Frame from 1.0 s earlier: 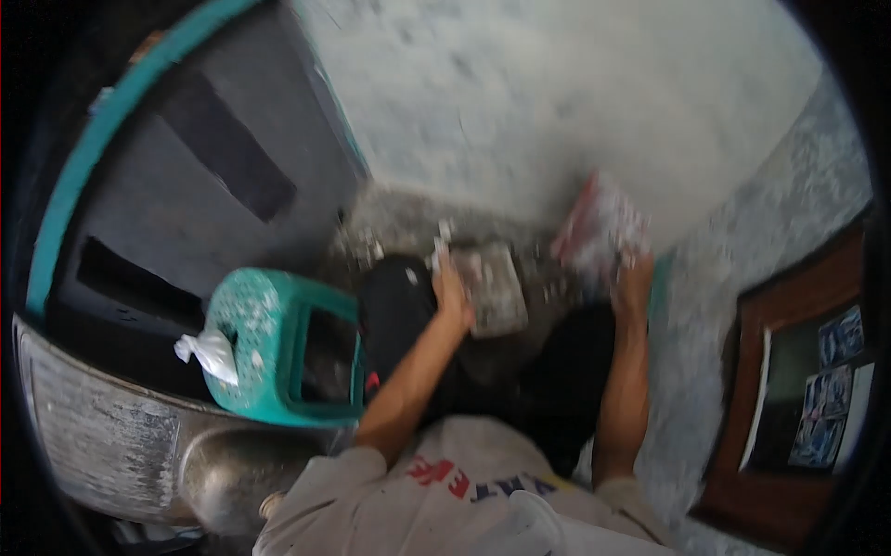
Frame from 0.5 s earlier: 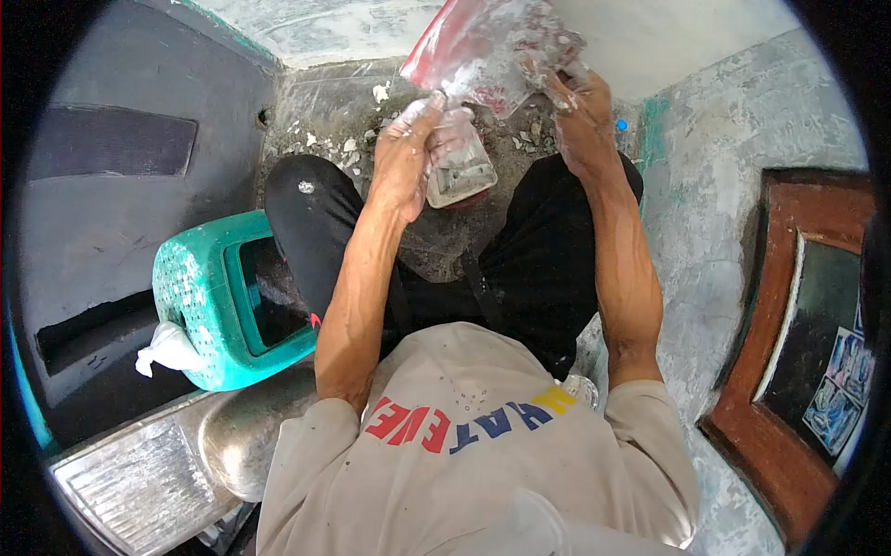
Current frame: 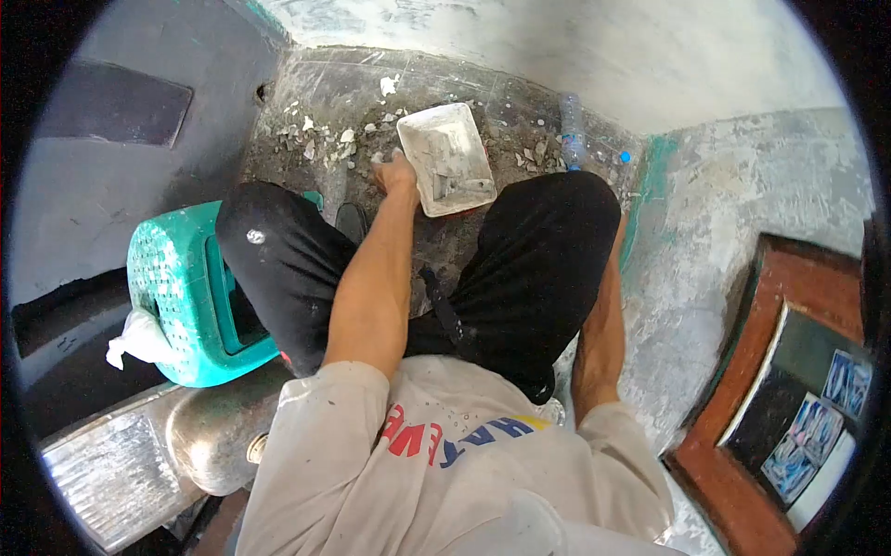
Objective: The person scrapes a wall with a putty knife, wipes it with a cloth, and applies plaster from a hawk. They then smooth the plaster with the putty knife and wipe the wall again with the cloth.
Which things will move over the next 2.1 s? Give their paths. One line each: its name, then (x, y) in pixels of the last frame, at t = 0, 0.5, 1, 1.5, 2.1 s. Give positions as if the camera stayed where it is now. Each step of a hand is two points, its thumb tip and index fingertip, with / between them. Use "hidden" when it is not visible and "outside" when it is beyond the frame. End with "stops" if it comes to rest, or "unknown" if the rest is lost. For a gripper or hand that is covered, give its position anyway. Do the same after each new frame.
clear plastic bag with red trim: (571, 157) (592, 207) stops
white rectangular plastic tub: (445, 158) (446, 152) (448, 151) (444, 144) (443, 110)
metal putty knife: (458, 186) (452, 179) (455, 177) (451, 161) (465, 165)
left hand: (396, 148)/(380, 153) (407, 125)/(397, 124) (403, 135)/(401, 133) (405, 125)/(404, 123) (425, 110)/(394, 92)
right hand: (607, 202)/(613, 203) (478, 185)/(474, 179) (470, 193)/(468, 184) (468, 178)/(465, 163) (480, 188)/(479, 168)

